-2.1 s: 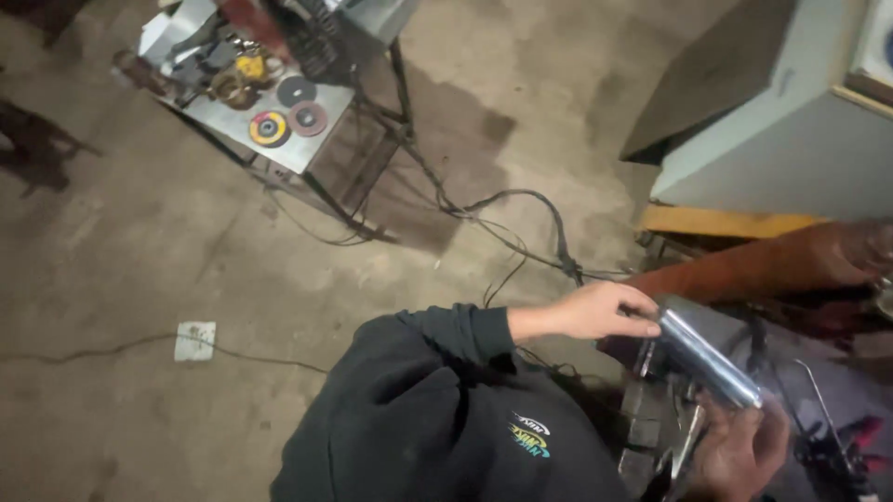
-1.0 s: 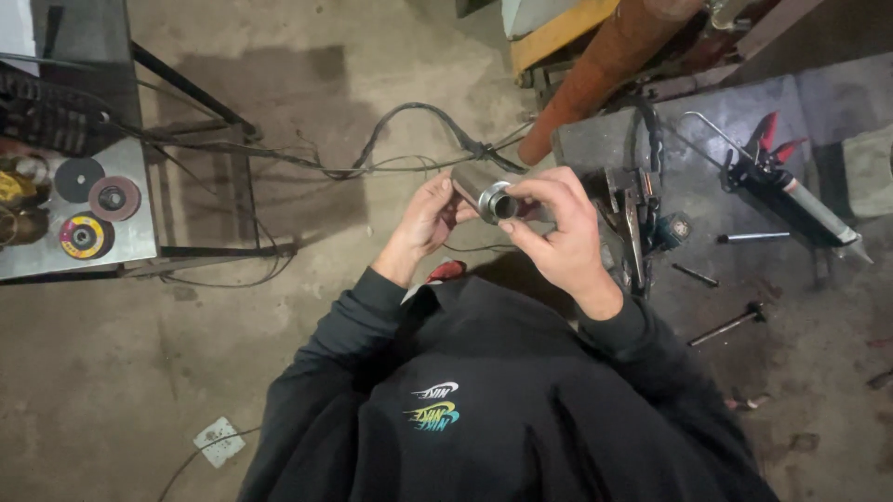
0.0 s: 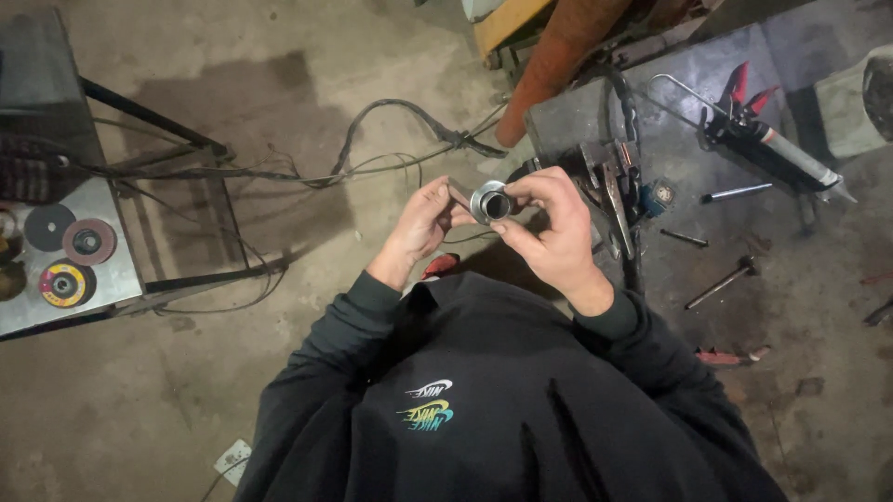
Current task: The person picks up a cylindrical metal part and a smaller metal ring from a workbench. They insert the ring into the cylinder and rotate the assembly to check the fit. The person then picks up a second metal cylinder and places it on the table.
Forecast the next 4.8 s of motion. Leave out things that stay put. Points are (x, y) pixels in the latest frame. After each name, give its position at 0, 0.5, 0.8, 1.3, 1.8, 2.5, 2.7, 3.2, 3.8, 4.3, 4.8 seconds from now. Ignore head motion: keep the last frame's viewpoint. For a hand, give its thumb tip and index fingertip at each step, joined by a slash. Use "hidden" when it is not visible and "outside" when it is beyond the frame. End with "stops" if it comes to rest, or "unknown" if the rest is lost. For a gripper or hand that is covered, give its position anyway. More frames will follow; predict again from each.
shiny metal cylinder: (479, 199) (490, 183) (518, 190) (600, 265) (642, 338) (645, 334) (644, 328) (648, 312) (642, 279) (611, 241) (562, 189)
left hand: (444, 186)/(465, 189) (440, 174)/(460, 169) (466, 180)/(471, 165) (622, 287)/(629, 234) (682, 374)/(716, 331) (686, 370)/(724, 326) (688, 363)/(728, 320) (678, 341)/(690, 305) (657, 281)/(668, 257) (591, 218)/(596, 208) (528, 170)/(533, 173)
right hand: (495, 219)/(515, 190) (535, 217)/(549, 181) (571, 235)/(588, 205) (602, 280)/(595, 260) (628, 315)/(618, 302) (634, 312)/(622, 298) (634, 313)/(624, 298) (636, 321)/(628, 299) (637, 306)/(633, 290) (637, 283)/(634, 268) (693, 258)/(693, 251)

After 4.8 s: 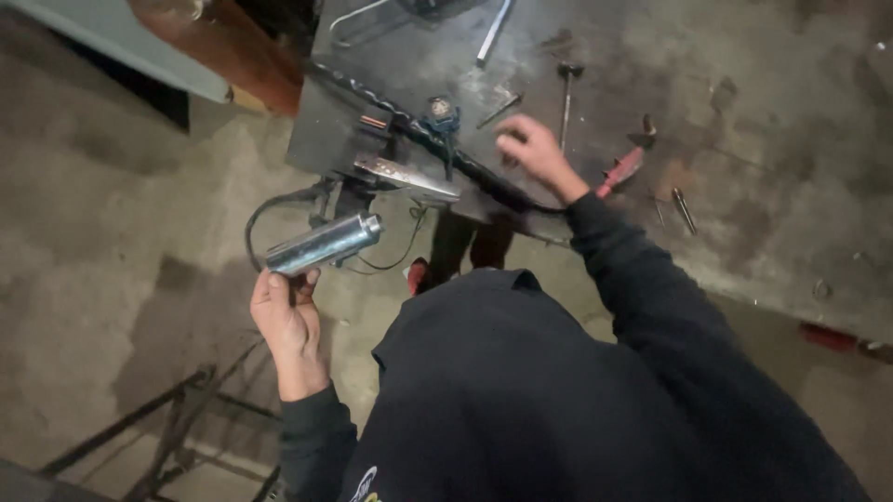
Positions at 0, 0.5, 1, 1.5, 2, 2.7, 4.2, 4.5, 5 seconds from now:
shiny metal cylinder: (322, 244) (321, 292) (328, 271) (333, 248) (325, 237) (435, 208) (573, 327) (635, 359) (812, 445)
straight steel tube: (494, 31) (482, 23) (452, 54) (414, 202) (746, 113) (695, 266) (715, 246) stops
left hand: (274, 273)/(288, 262) (281, 326)/(294, 311) (289, 310)/(303, 295) (289, 277)/(305, 261) (276, 261)/(293, 246) (392, 211)/(414, 202) (547, 305)/(554, 292) (616, 332)/(621, 322) (805, 423)/(807, 411)
right hand: (500, 141)/(497, 132) (480, 49)/(475, 45) (479, 41)/(477, 32) (436, 189)/(434, 164) (806, 120)/(737, 124) (681, 273)/(697, 276) (574, 368)/(587, 333) (635, 402)/(641, 368) (813, 484)/(798, 438)

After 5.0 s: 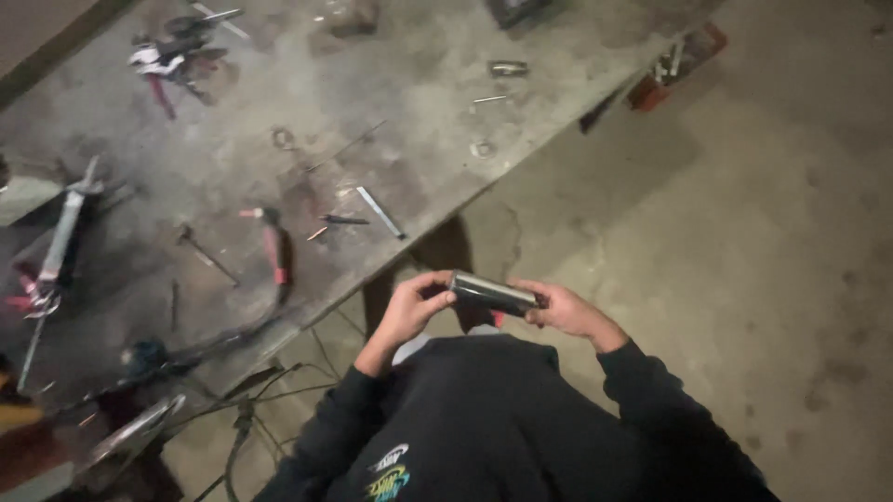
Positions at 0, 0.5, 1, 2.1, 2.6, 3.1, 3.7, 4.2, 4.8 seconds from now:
shiny metal cylinder: (493, 294) (501, 199) (425, 108) (431, 118) stops
short bent metal pipe: (508, 68) (508, 68) (508, 68) (445, 111) (441, 116) (441, 117) (442, 115) (449, 120) (451, 118)
left hand: (452, 297)/(456, 282) (476, 208)/(467, 194) (435, 119)/(425, 107) (445, 124)/(401, 106) (443, 123)/(400, 104) (441, 124)/(403, 104) (441, 124)/(405, 104) (444, 127)/(409, 104) (445, 129)/(414, 105)
right hand: (521, 319)/(506, 288) (544, 227)/(535, 204) (533, 100)/(527, 92) (446, 99)/(425, 91) (441, 104)/(417, 99) (440, 106)/(420, 99) (441, 106)/(417, 98) (452, 110)/(425, 100) (449, 110)/(426, 102)

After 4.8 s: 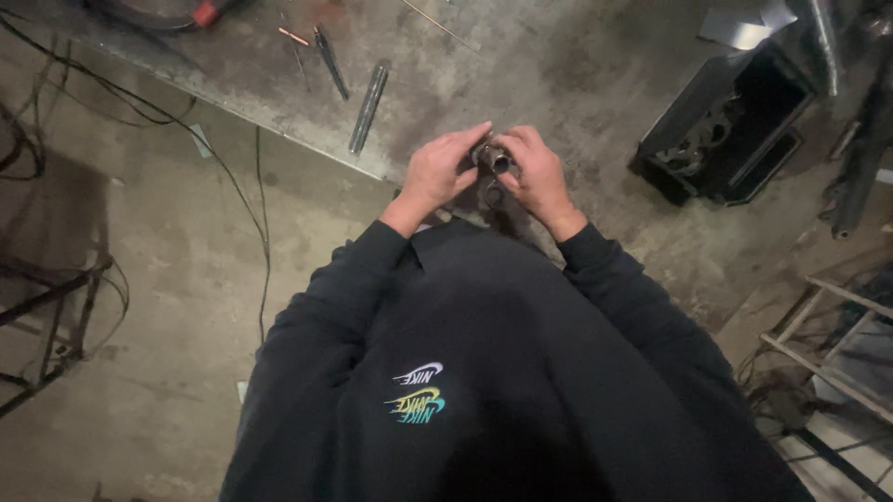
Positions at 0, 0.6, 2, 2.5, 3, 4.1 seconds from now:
shiny metal cylinder: (480, 155) (485, 151) (489, 165) (495, 170) (485, 164) (492, 166)
short bent metal pipe: (498, 160) (553, 166) (562, 177) (547, 174) (532, 168) (530, 171)
left hand: (477, 171)/(486, 125) (485, 170)/(488, 122) (503, 194)/(509, 136) (511, 181)/(516, 155) (500, 176)/(506, 147) (505, 178)/(516, 149)
right hand: (498, 170)/(495, 141) (575, 163)/(554, 154) (536, 182)/(542, 167) (542, 200)/(554, 160) (549, 186)/(563, 160) (547, 175)/(555, 153)

